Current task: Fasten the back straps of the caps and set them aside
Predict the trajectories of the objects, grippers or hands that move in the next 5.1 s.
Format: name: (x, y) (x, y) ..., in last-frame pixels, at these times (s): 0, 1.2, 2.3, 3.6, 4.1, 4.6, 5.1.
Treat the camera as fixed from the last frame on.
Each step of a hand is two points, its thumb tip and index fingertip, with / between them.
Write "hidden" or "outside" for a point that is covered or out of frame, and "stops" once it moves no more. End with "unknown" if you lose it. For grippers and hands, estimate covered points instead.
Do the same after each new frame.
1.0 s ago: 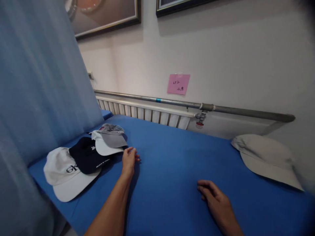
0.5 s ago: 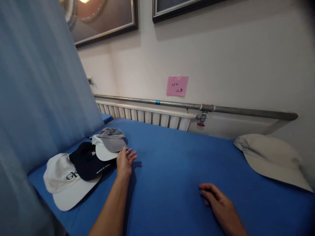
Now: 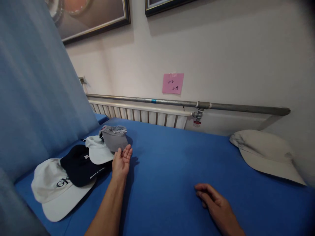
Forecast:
gray baseball cap: (114, 137) (172, 202) (168, 197) (169, 190) stops
left hand: (121, 148)/(121, 150) (152, 159)/(153, 155) (166, 188)/(171, 186) (176, 198)/(173, 193) (184, 198)/(178, 210) (185, 204)/(176, 214) (184, 214)/(173, 205)
right hand: (198, 190)/(194, 189) (207, 202)/(204, 177) (193, 213)/(189, 217) (203, 194)/(198, 192) (186, 208)/(180, 204) (180, 206)/(181, 208) (187, 201)/(191, 204)

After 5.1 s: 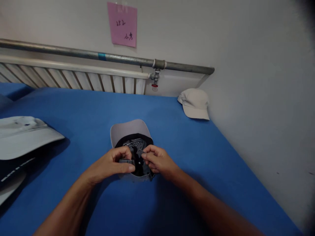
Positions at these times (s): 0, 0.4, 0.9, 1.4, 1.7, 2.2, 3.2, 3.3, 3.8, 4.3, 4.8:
left hand: (135, 166)/(127, 162) (133, 158)/(131, 160) (133, 158)/(131, 163) (135, 161)/(133, 166) (134, 158)/(130, 165) (135, 160)/(132, 165) (136, 164)/(128, 169) (136, 163)/(128, 169) (132, 168)/(132, 167) (134, 168)/(133, 166) (136, 170)/(134, 169)
right hand: (141, 154)/(144, 155) (141, 155)/(143, 157) (140, 160)/(141, 165) (139, 168)/(138, 171) (142, 163)/(139, 160) (141, 167)/(141, 159) (138, 162)/(138, 160) (139, 162)/(139, 159) (141, 160)/(143, 158) (141, 165)/(143, 167) (141, 169)/(143, 171)

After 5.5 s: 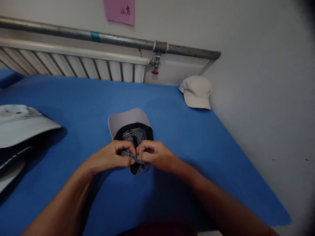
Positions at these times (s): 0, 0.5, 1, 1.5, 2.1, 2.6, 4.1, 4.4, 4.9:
left hand: (134, 161)/(134, 158) (134, 156)/(132, 155) (136, 150)/(132, 147) (136, 149)/(134, 152) (121, 151)/(118, 152) (133, 158)/(130, 161) (132, 159)/(135, 157) (131, 157)/(134, 156) (138, 152)/(134, 157)
right hand: (139, 157)/(140, 157) (133, 160)/(134, 151) (136, 154)/(136, 148) (136, 156)/(135, 151) (142, 151)/(141, 147) (138, 162)/(130, 154) (139, 153)/(139, 153) (141, 153)/(139, 155) (143, 150)/(141, 150)

